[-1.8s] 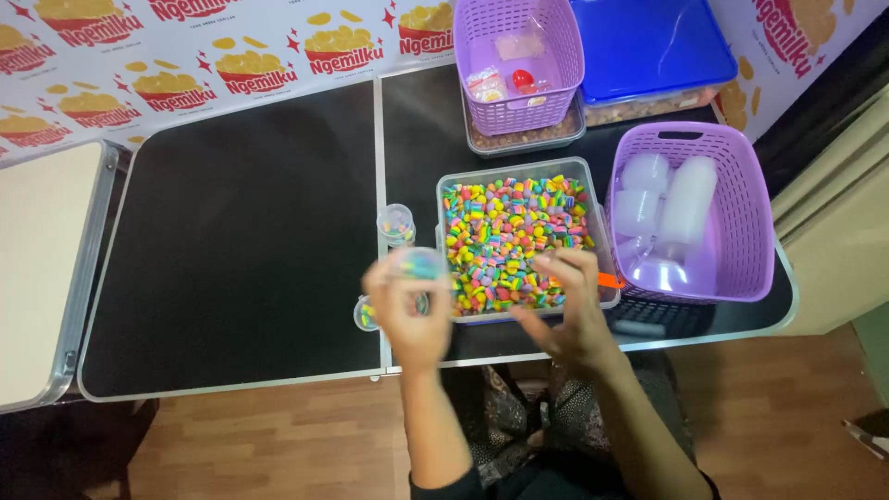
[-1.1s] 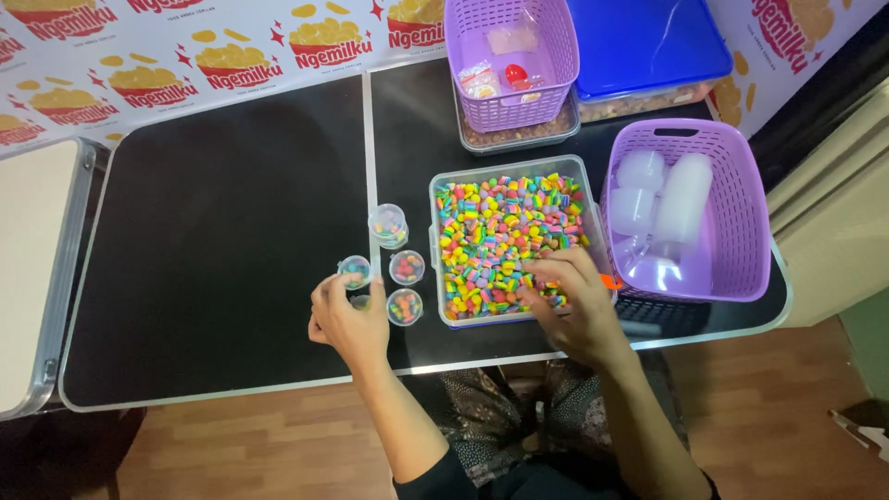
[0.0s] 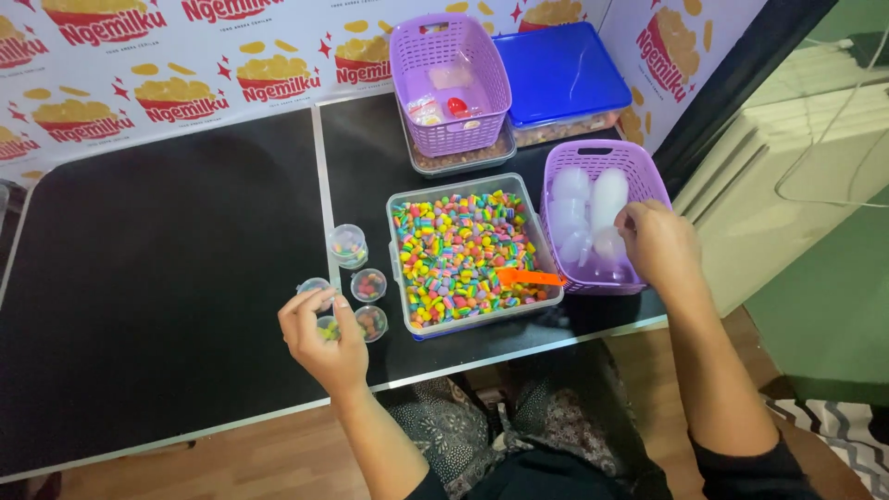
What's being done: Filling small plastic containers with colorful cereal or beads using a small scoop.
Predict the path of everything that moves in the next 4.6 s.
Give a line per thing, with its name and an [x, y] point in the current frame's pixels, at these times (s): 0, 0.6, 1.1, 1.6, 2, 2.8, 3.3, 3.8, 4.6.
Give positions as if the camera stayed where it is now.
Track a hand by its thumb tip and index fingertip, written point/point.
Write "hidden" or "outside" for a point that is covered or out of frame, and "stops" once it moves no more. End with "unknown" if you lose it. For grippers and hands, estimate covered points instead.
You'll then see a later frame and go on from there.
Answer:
small clear cup with hinged lid: hidden hidden [606, 256] [617, 253] [643, 243] [423, 310] [417, 288] stops
small orange scoop: [529, 278] [529, 278] [529, 278] [529, 278] [529, 278] [522, 277] [496, 266] [493, 255] [489, 268]
left hand: [333, 296]/[334, 295] [335, 297]/[336, 293] [336, 294]/[338, 290] [337, 295]/[338, 290] [351, 296]/[356, 292] [456, 328]/[417, 266] [451, 287]/[401, 258] [449, 284]/[407, 261] [441, 282]/[413, 263]
right hand: [625, 233]/[628, 231] [622, 241]/[623, 241] [619, 251]/[622, 250] [634, 247]/[640, 245] [642, 242]/[634, 235] [525, 276]/[521, 266] [512, 276]/[512, 269] [503, 254]/[502, 257] [492, 269]/[482, 266]

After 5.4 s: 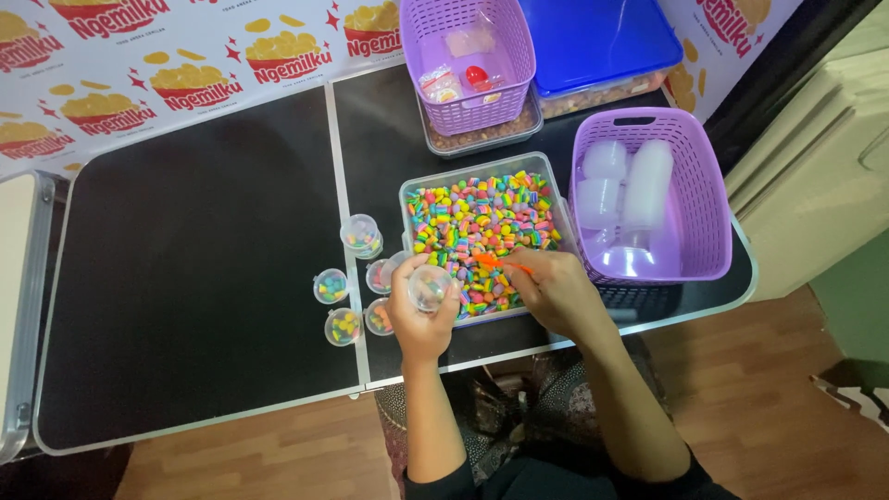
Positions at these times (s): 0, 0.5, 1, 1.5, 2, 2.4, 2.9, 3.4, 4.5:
small orange scoop: [506, 262] [518, 257] [481, 277] [480, 290] [516, 261] [511, 266] [503, 277] [501, 280] [504, 290]
left hand: [454, 279]/[426, 259] [460, 280]/[428, 257] [478, 286]/[445, 252] [480, 290]/[448, 254] [479, 289]/[437, 252] [465, 281]/[415, 255] stops
right hand: [511, 270]/[499, 271] [531, 248]/[526, 263] [488, 274]/[485, 277] [483, 290]/[477, 286] [524, 257]/[513, 260] [505, 268]/[505, 266] [500, 272]/[507, 281] [497, 273]/[509, 285] [508, 282]/[511, 297]

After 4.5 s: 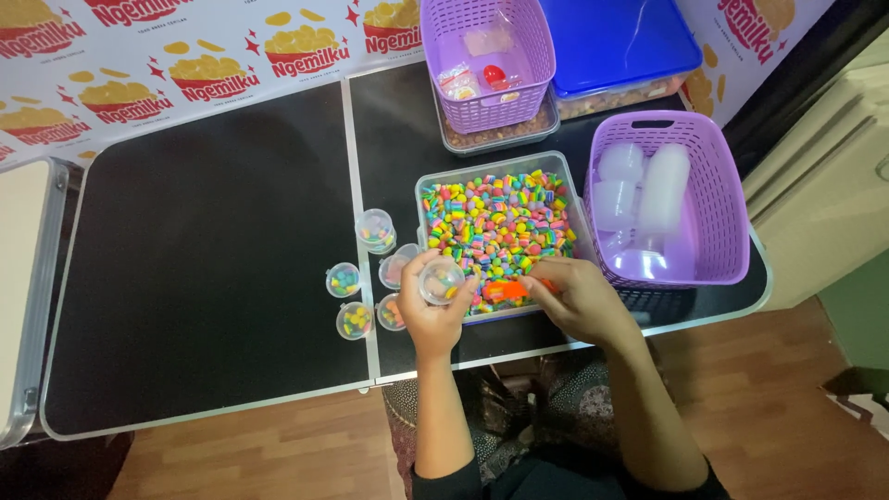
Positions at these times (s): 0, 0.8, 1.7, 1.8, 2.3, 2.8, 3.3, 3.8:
small clear cup with hinged lid: [442, 282] [465, 292] [459, 289] [459, 290] [459, 290] [458, 289] [463, 289] [468, 288]
small orange scoop: [518, 289] [488, 296] [525, 280] [521, 281] [526, 293] [544, 277] [532, 277] [472, 303]
left hand: [477, 276]/[436, 252] [507, 317]/[471, 255] [498, 302]/[458, 252] [498, 303]/[458, 253] [495, 299]/[456, 252] [496, 300]/[458, 252] [502, 306]/[462, 252] [491, 295]/[464, 246]
right hand: [525, 279]/[527, 295] [499, 295]/[494, 295] [527, 274]/[527, 278] [524, 274]/[526, 281] [528, 281]/[535, 301] [533, 266]/[545, 292] [532, 264]/[536, 294] [459, 293]/[485, 317]

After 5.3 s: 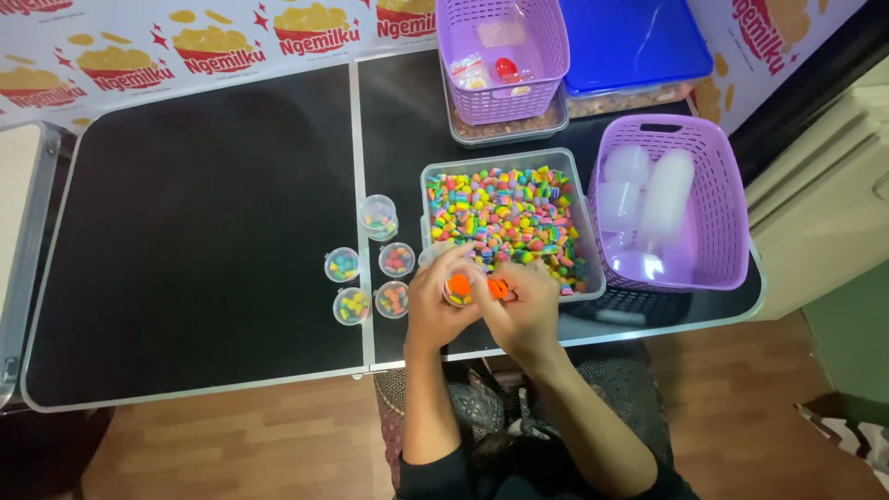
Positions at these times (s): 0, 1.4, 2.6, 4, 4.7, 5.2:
small orange scoop: [479, 286] [514, 276] [508, 277] [495, 298] [490, 290] [491, 284]
left hand: [496, 292]/[472, 245] [482, 299]/[453, 246] [474, 290]/[449, 246] [500, 326]/[473, 258] [500, 320]/[469, 253] [501, 322]/[467, 247]
right hand: [474, 271]/[502, 307] [509, 277]/[511, 276] [511, 273]/[532, 297] [493, 296]/[495, 298] [487, 290]/[487, 290] [491, 282]/[488, 284]

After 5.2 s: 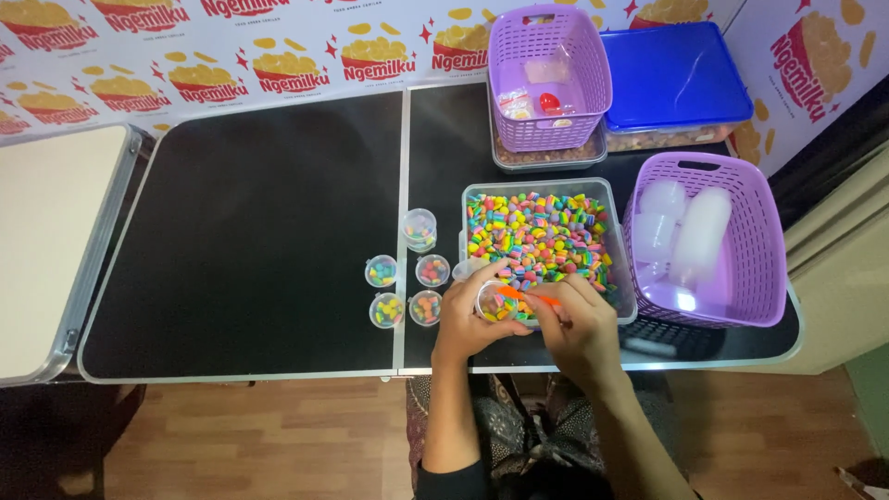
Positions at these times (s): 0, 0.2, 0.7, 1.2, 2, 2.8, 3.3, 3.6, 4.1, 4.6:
small orange scoop: [528, 296] [526, 303] [527, 307] [529, 292] [567, 276] [570, 274] [574, 281] [571, 289] [560, 289] [508, 314]
left hand: [535, 333]/[506, 259] [538, 337]/[508, 258] [536, 334]/[509, 260] [537, 329]/[508, 258] [536, 333]/[505, 262] [530, 327]/[496, 259] [527, 323]/[491, 260] [527, 323]/[493, 262] [532, 328]/[500, 263] [526, 311]/[502, 264]
right hand: [528, 293]/[525, 296] [524, 301]/[523, 302] [526, 305]/[527, 309] [531, 294]/[529, 294] [567, 269]/[571, 271] [576, 266]/[574, 265] [587, 268]/[585, 280] [571, 274]/[574, 283] [569, 279]/[559, 289] [510, 311]/[504, 306]

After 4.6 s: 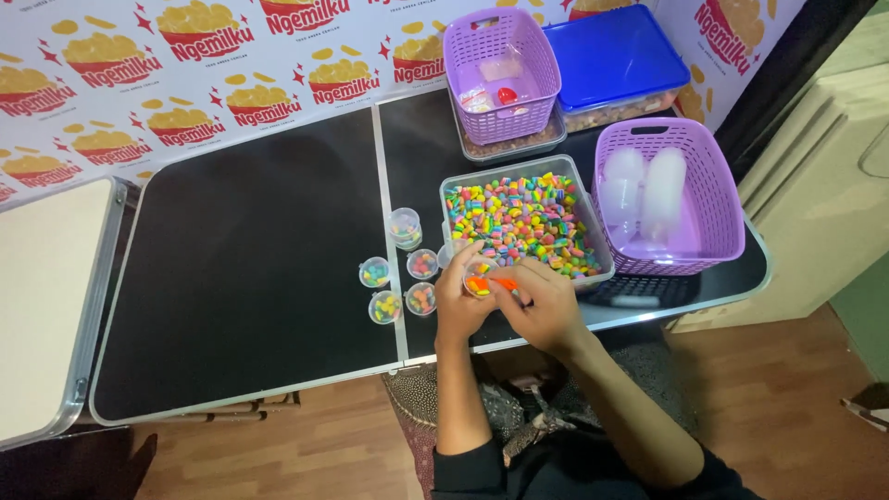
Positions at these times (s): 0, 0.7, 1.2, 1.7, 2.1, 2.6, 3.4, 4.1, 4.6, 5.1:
small orange scoop: [493, 285] [515, 272] [548, 246] [539, 250] [533, 254] [542, 252] [508, 267] [555, 252] [542, 262] [540, 258]
right hand: [495, 282]/[488, 278] [519, 267]/[510, 265] [553, 241]/[550, 235] [548, 247]/[540, 244] [545, 253]/[541, 253] [555, 246]/[549, 256] [518, 264]/[513, 262] [551, 254]/[550, 247] [543, 264]/[543, 261] [536, 255]/[538, 259]

